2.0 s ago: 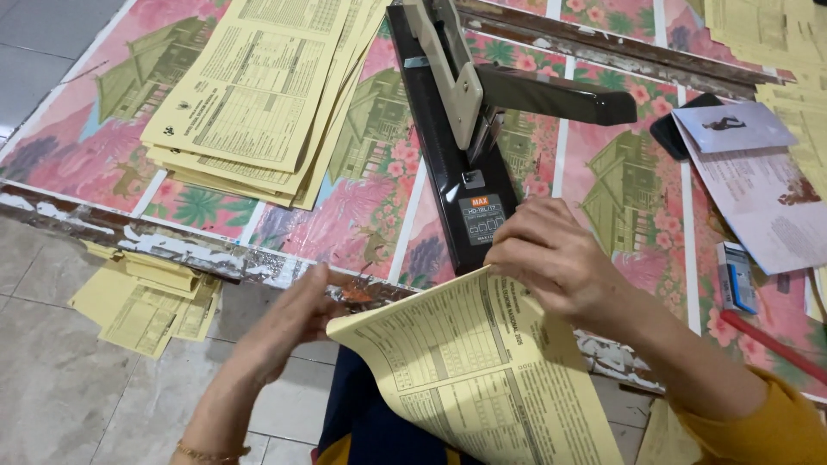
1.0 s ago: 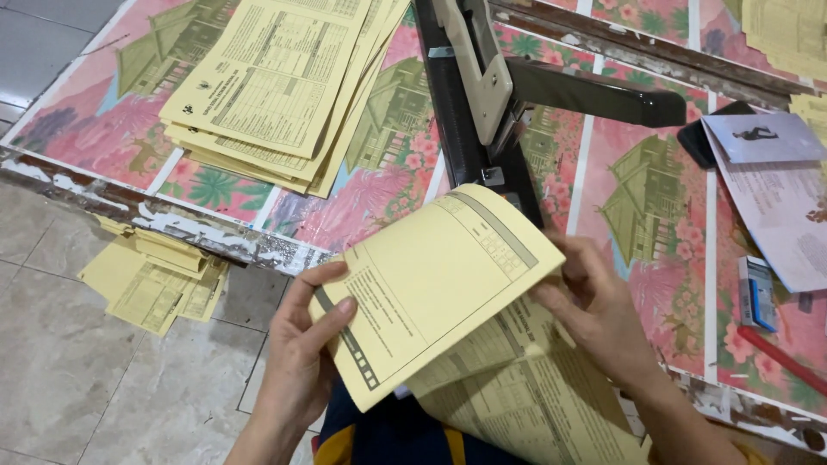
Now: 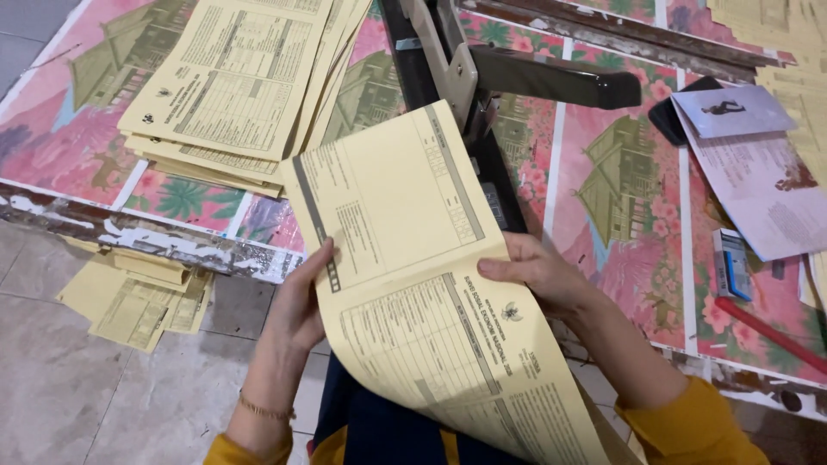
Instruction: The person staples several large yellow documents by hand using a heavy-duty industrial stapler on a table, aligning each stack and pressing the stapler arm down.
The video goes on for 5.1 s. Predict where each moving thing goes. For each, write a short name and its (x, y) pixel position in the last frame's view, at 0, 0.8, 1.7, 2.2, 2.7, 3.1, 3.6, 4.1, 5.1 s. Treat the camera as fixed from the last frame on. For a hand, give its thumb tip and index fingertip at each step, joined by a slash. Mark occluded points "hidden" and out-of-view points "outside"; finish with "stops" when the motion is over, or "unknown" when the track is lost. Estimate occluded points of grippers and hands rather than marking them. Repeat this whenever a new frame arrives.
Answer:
long yellow folded form: (433, 304) (431, 273) (407, 227) (447, 263) (433, 281) (417, 318) (426, 319) (444, 260) (461, 219)
left hand: (330, 238)/(359, 237) (345, 178)/(329, 161) (315, 133)/(289, 105) (356, 170)/(320, 134) (326, 229)/(348, 214) (334, 309)/(356, 284) (358, 303)/(364, 263) (385, 188)/(379, 163) (404, 122)/(369, 88)
right hand: (463, 260)/(462, 259) (489, 257)/(483, 253) (480, 230)/(471, 225) (527, 292)/(518, 270) (492, 283)/(481, 263) (478, 315)/(461, 287) (498, 315)/(490, 258) (498, 214)/(498, 205) (484, 127)/(485, 139)

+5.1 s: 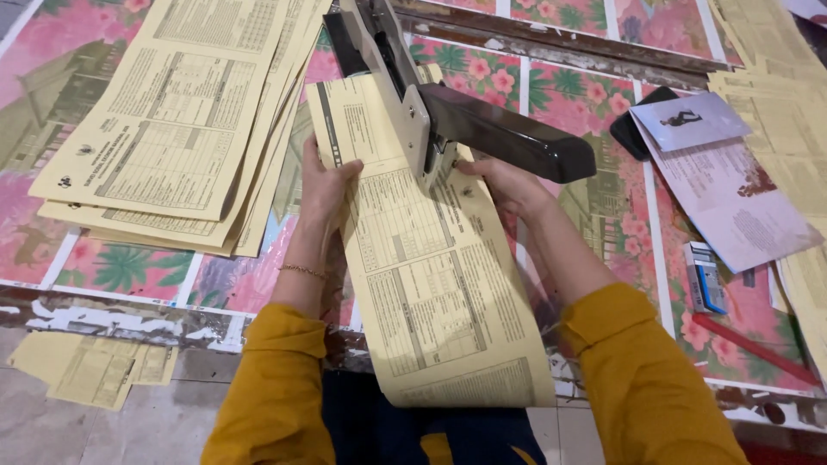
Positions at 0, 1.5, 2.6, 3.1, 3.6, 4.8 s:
long yellow folded form: (433, 258) (431, 261) (423, 275) (417, 272) (418, 276) (411, 265)
black heavy-duty stapler: (416, 129) (416, 129) (404, 142) (408, 143) (406, 142) (412, 130)
left hand: (364, 165)/(324, 131) (379, 208)/(348, 170) (380, 225)/(346, 186) (370, 226)/(336, 189) (369, 226)/(333, 189) (372, 222)/(341, 189)
right hand: (449, 162)/(451, 171) (457, 203)/(451, 180) (460, 232)/(456, 127) (462, 228)/(457, 128) (460, 229)/(457, 131) (448, 230)/(438, 172)

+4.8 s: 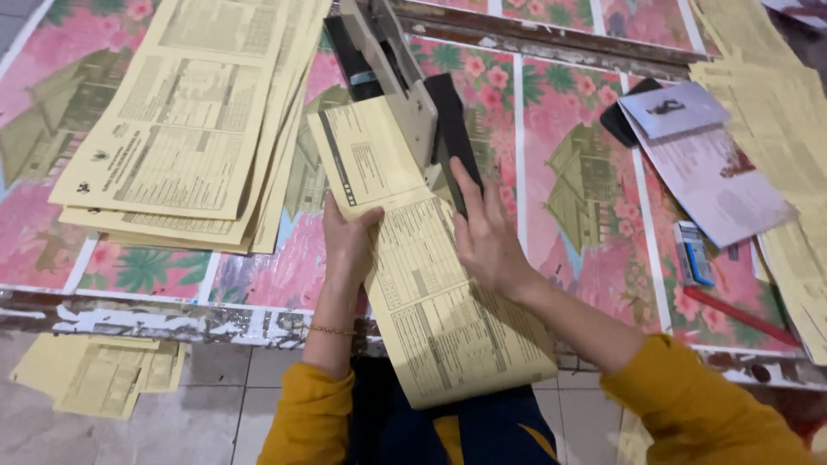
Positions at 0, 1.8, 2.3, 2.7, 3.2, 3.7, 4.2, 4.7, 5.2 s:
long yellow folded form: (426, 258) (273, 402) (240, 256) (221, 173) (203, 95) (213, 97) stops
black heavy-duty stapler: (424, 129) (418, 150) stops
left hand: (390, 218)/(357, 189) (171, 421)/(147, 445) unknown
right hand: (465, 222)/(455, 167) (499, 235)/(495, 240) (503, 234)/(499, 234) (503, 236)/(498, 235) (503, 232)/(500, 232) (504, 229)/(500, 225) (505, 236)/(501, 236) (515, 272)/(507, 259) (752, 293)/(760, 278)

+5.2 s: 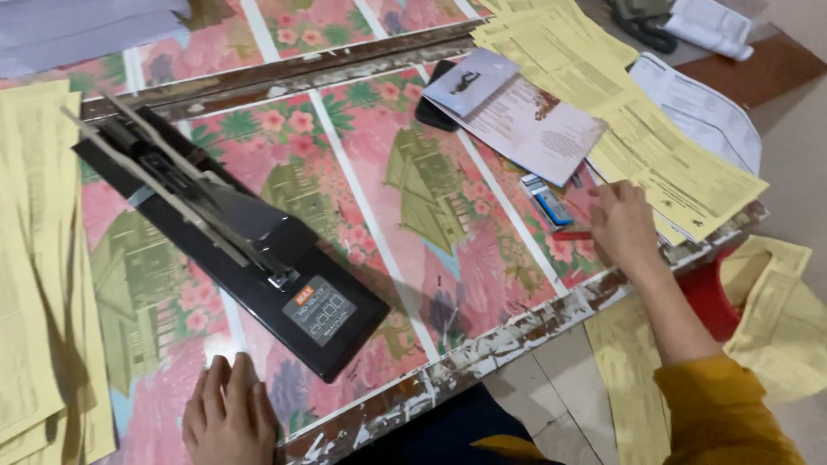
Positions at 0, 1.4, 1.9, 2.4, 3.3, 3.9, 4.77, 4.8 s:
long yellow folded form with white inner pages: (640, 136) hidden (544, 47) (419, 178) (422, 179) (415, 185) (458, 211) (468, 209)

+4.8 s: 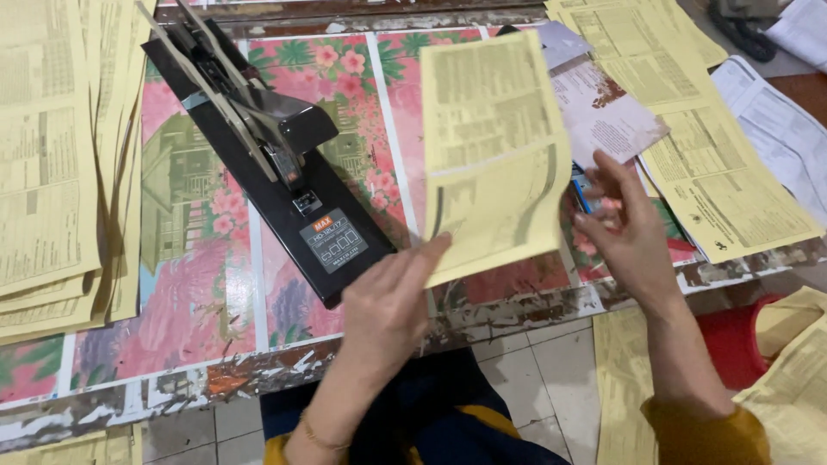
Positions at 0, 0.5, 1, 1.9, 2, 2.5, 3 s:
long yellow folded form with white inner pages: (495, 158) (402, 245) (383, 272) (383, 286) (377, 291) (402, 318) (386, 299)
left hand: (405, 272)/(441, 241) (236, 356)/(217, 322) (226, 369)/(125, 335) (243, 365)/(229, 360) (240, 367)/(223, 378) (218, 423)/(241, 421) (288, 419)/(280, 431)
right hand: (579, 214)/(596, 152) (451, 221)/(446, 214) (443, 255)/(404, 217) (394, 287)/(340, 299) (369, 321)/(327, 324) (434, 256)/(404, 278) (410, 169)/(408, 189)

